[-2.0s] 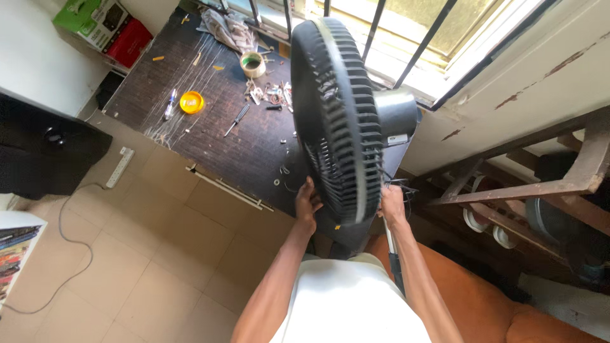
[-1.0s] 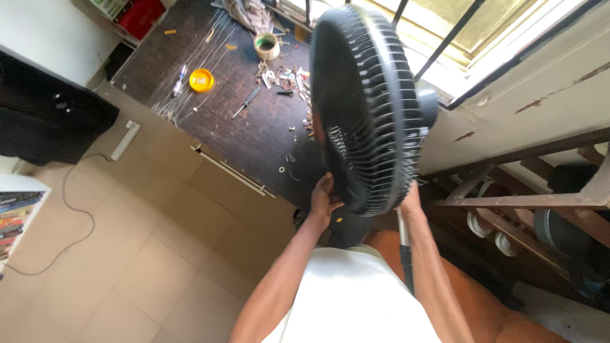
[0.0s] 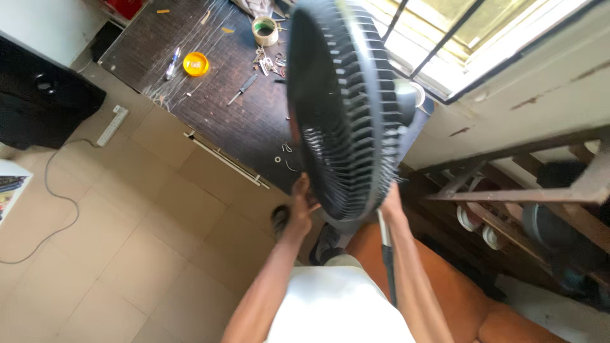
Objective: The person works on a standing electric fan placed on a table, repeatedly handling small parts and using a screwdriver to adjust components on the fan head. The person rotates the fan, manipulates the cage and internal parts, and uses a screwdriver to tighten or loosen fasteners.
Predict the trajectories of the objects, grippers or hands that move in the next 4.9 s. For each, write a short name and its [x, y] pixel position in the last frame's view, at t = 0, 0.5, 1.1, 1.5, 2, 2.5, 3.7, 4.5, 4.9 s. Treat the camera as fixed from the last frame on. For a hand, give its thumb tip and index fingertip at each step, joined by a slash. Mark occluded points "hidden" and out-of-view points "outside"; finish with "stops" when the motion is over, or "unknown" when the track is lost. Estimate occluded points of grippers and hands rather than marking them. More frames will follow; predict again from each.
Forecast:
black standing electric fan: [348, 119] [263, 152] [257, 144] [274, 138] [267, 144] [265, 150] [276, 139] [324, 110] [331, 115]
left hand: [304, 175]/[311, 176] [242, 207]/[258, 201] [229, 206]/[249, 204] [250, 193]/[269, 202] [254, 196]/[266, 211] [252, 200]/[265, 214] [262, 194]/[278, 202] [318, 180]/[293, 184] [321, 188]/[292, 183]
right hand: [377, 177]/[370, 175] [306, 198]/[317, 216] [298, 203]/[307, 208] [315, 190]/[314, 184] [343, 164]/[342, 171] [350, 145]/[353, 145] [332, 180]/[331, 185] [365, 168]/[361, 173] [362, 177]/[363, 177]

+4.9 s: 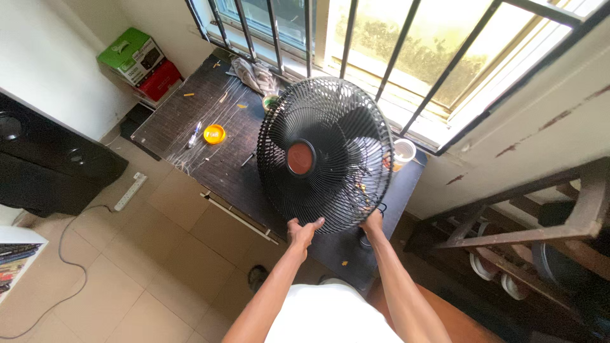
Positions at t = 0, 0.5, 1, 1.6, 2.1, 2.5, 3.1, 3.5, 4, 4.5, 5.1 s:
black standing electric fan: [326, 157] [323, 135] [323, 135] [323, 135] [323, 135] [322, 138] [301, 143] [298, 138] stops
short thin piece of wire: hidden hidden hidden [299, 112] [345, 98] [330, 91] [302, 102] [342, 81] [360, 75] [361, 78] [357, 82]
left hand: [322, 222]/[295, 221] [292, 181]/[294, 181] [275, 142]/[280, 147] [299, 111]/[302, 120] [344, 94]/[344, 99] [335, 63]/[329, 54] [300, 73]/[294, 66] [351, 72]/[355, 75] [361, 70]/[362, 79] [363, 74]/[361, 81] [356, 73]/[364, 75]
right hand: [359, 211]/[360, 211] [373, 164]/[374, 167] [272, 146]/[276, 148] [300, 111]/[300, 110] [345, 100]/[344, 100] [340, 103]/[340, 105] [313, 110]/[314, 112] [341, 91]/[340, 94] [357, 72]/[357, 75] [362, 76]/[363, 78] [357, 89]/[360, 91]

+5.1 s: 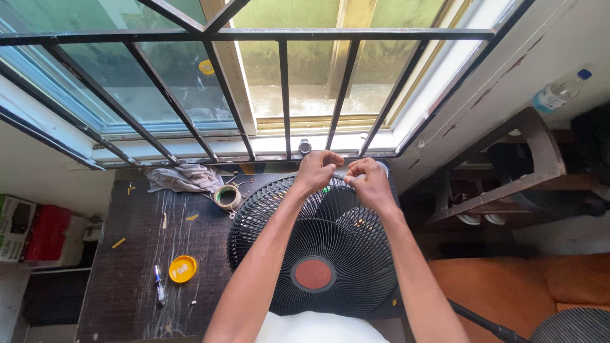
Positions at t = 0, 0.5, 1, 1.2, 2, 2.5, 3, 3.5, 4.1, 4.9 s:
left hand: [334, 164]/[340, 160] [336, 163]/[340, 159] [338, 162]/[340, 159] [338, 164]/[339, 160] [340, 165]/[338, 160] [341, 166]/[337, 161] [338, 168]/[338, 161] [341, 177]/[341, 168] [338, 178]/[341, 167] [333, 170]/[344, 164]

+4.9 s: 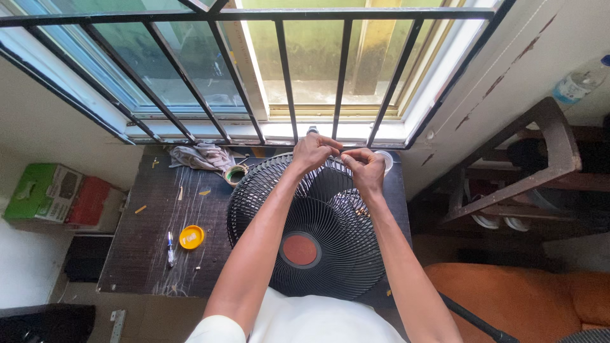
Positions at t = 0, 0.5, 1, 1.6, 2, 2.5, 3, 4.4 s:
small blue and clear screwdriver: [171, 249] [171, 249] [171, 249] [171, 249] [171, 249] [171, 249] [171, 249] [337, 202]
left hand: [328, 151]/[340, 146] [318, 147]/[328, 139] [243, 212]/[256, 190] [144, 257]/[178, 241] [149, 242]/[182, 234] [159, 222]/[186, 225] [163, 226]/[189, 230] [307, 193]/[312, 182]
right hand: [344, 157]/[344, 153] [332, 158]/[333, 156] [273, 208]/[267, 201] [180, 259]/[166, 248] [171, 253]/[166, 248] [179, 237]/[174, 233] [186, 239]/[181, 234] [334, 204]/[336, 197]

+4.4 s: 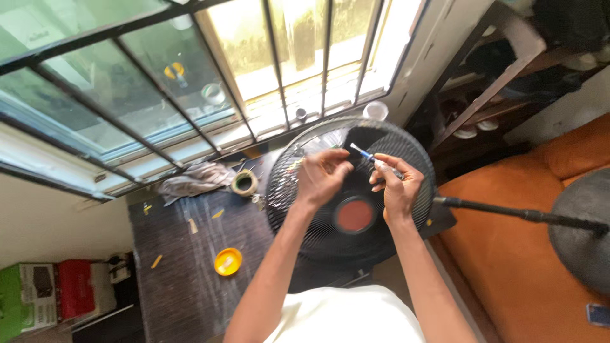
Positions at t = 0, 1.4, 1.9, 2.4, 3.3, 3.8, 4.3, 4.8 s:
small blue and clear screwdriver: [376, 162] [367, 139] [365, 140] [365, 139] [366, 138] [368, 138] [366, 140] [367, 134]
left hand: [349, 164]/[347, 153] [361, 138]/[339, 120] [360, 141]/[339, 119] [358, 135]/[342, 116] [356, 140]/[341, 117] stops
right hand: [380, 162]/[376, 156] [363, 132]/[367, 128] [359, 132]/[364, 131] [359, 125]/[364, 123] [358, 126]/[364, 122] [361, 127]/[367, 127] [361, 127]/[368, 129] [365, 129]/[374, 106]

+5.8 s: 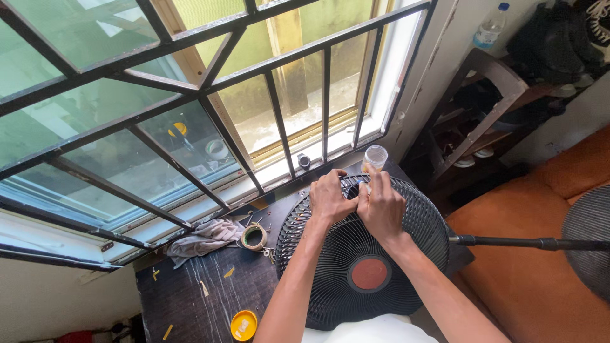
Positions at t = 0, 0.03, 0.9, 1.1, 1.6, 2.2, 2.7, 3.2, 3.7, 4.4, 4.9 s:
black standing electric fan: [363, 251] [363, 251] [364, 246] [371, 244] [371, 244] [351, 257] [363, 255] [369, 254] [365, 260] [358, 267] [372, 271]
small blue and clear screwdriver: [366, 189] [366, 189] [402, 205] [457, 242] [492, 266] [482, 240] [474, 224] [465, 206] [448, 209] [440, 243] [421, 218]
left hand: [363, 194]/[342, 175] [363, 194]/[343, 175] [372, 195]/[346, 172] [389, 198]/[383, 178] [497, 264]/[490, 254] [429, 235]/[435, 242] [458, 217]/[454, 217] [449, 209]/[441, 200] [275, 255]/[267, 253] [294, 272]/[283, 259] [319, 228]/[295, 211]
right hand: [363, 185]/[368, 163] [363, 184]/[369, 163] [400, 204]/[407, 206] [462, 242]/[453, 237] [510, 257]/[496, 247] [496, 232]/[484, 225] [478, 201]/[464, 197] [459, 204]/[453, 210] [442, 208]/[435, 209] [436, 240]/[432, 238] [424, 213]/[408, 208]

